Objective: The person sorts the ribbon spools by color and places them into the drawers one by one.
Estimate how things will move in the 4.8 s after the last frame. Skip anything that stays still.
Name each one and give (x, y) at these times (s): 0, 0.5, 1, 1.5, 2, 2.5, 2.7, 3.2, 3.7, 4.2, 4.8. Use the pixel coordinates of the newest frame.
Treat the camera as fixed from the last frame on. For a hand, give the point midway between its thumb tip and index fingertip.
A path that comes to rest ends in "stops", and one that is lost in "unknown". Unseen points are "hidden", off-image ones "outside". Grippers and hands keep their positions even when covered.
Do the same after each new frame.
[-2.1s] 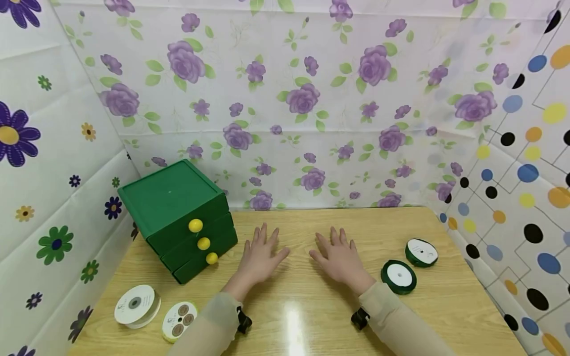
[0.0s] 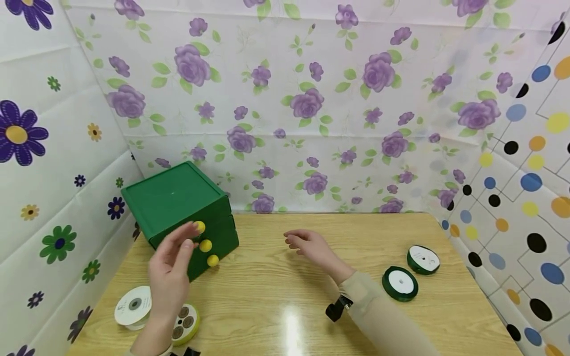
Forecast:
green three-drawer cabinet: (183, 217) (183, 217) (183, 217) (183, 217) (183, 217) (181, 221) (181, 222) (183, 222) (195, 224) (211, 226) (229, 225)
green drawer with yellow knob: (182, 209) (182, 209) (182, 209) (182, 209) (182, 209) (180, 209) (180, 209) (181, 210) (194, 213) (208, 216) (226, 215)
left hand: (191, 231) (133, 222) (126, 225) (134, 225) (140, 223) (141, 224) (141, 224) (143, 224) (156, 224) (170, 224) (186, 222)
right hand: (283, 232) (264, 210) (250, 197) (235, 194) (225, 192) (221, 191) (222, 192) (223, 194) (233, 199) (246, 202) (262, 207)

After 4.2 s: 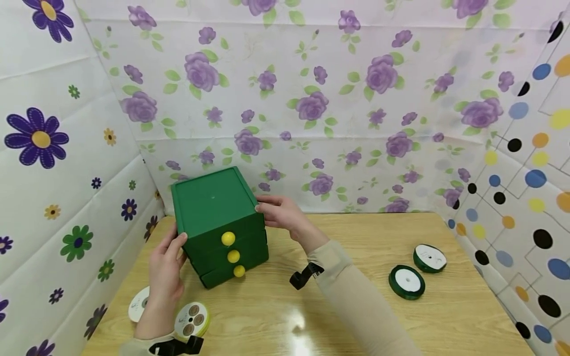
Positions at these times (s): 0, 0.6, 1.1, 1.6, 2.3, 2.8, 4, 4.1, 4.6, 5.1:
green three-drawer cabinet: (220, 225) (238, 224) (258, 224) (273, 222) (293, 219) (298, 217) stops
green drawer with yellow knob: (217, 216) (235, 215) (257, 215) (273, 212) (294, 209) (299, 208) stops
left hand: (181, 223) (197, 222) (219, 219) (237, 215) (257, 209) (262, 206) unknown
right hand: (254, 202) (270, 207) (291, 208) (307, 208) (328, 207) (333, 205) (335, 205) (336, 206) (339, 229) (312, 245)

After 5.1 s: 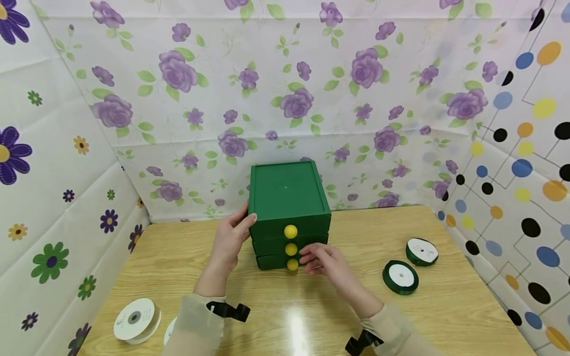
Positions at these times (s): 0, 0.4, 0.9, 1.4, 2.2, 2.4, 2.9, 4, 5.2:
green drawer with yellow knob: (289, 206) (289, 206) (289, 206) (289, 206) (289, 206) (288, 206) (289, 206) (288, 209) (290, 219)
right hand: (303, 247) (294, 244) (288, 241) (288, 235) (287, 232) (287, 232) (287, 231) (287, 235) (288, 248)

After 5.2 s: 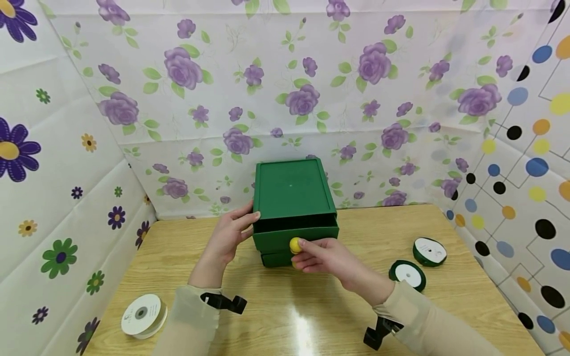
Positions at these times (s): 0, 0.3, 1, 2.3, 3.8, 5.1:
green drawer with yellow knob: (295, 218) (295, 221) (296, 228) (297, 240) stops
right hand: (293, 247) (294, 251) (294, 259) (298, 274) (303, 283) (361, 266)

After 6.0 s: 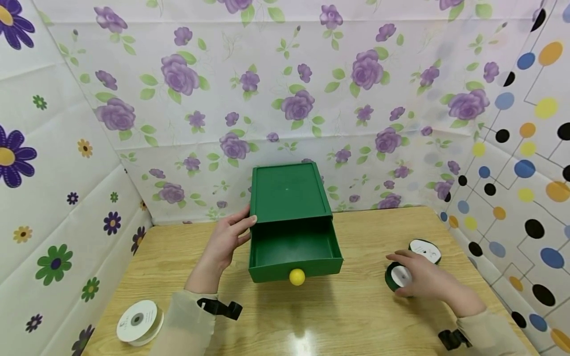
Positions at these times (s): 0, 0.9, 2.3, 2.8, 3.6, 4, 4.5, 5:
dark green ribbon spool: (402, 278) (402, 278) (399, 278) (398, 277) (384, 270) (369, 270) (363, 243) (338, 219)
right hand: (383, 271) (387, 276) (388, 277) (386, 276) (370, 264) (359, 263) (358, 238) (335, 215)

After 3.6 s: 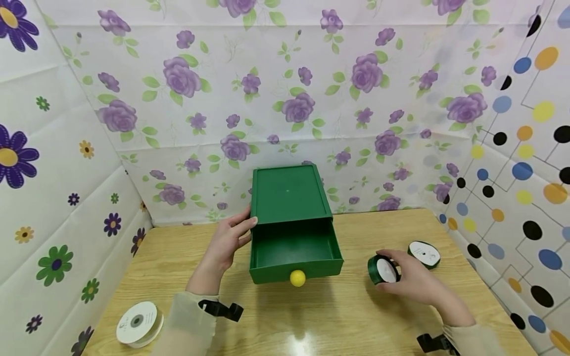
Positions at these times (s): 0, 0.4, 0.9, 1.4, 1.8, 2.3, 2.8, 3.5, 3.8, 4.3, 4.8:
dark green ribbon spool: (384, 271) (370, 271) (365, 244) (342, 220) (293, 230) (275, 243) (275, 247) (276, 252) stops
right hand: (370, 265) (359, 265) (358, 240) (335, 217) (284, 230) (267, 244) (268, 248) (268, 253) stops

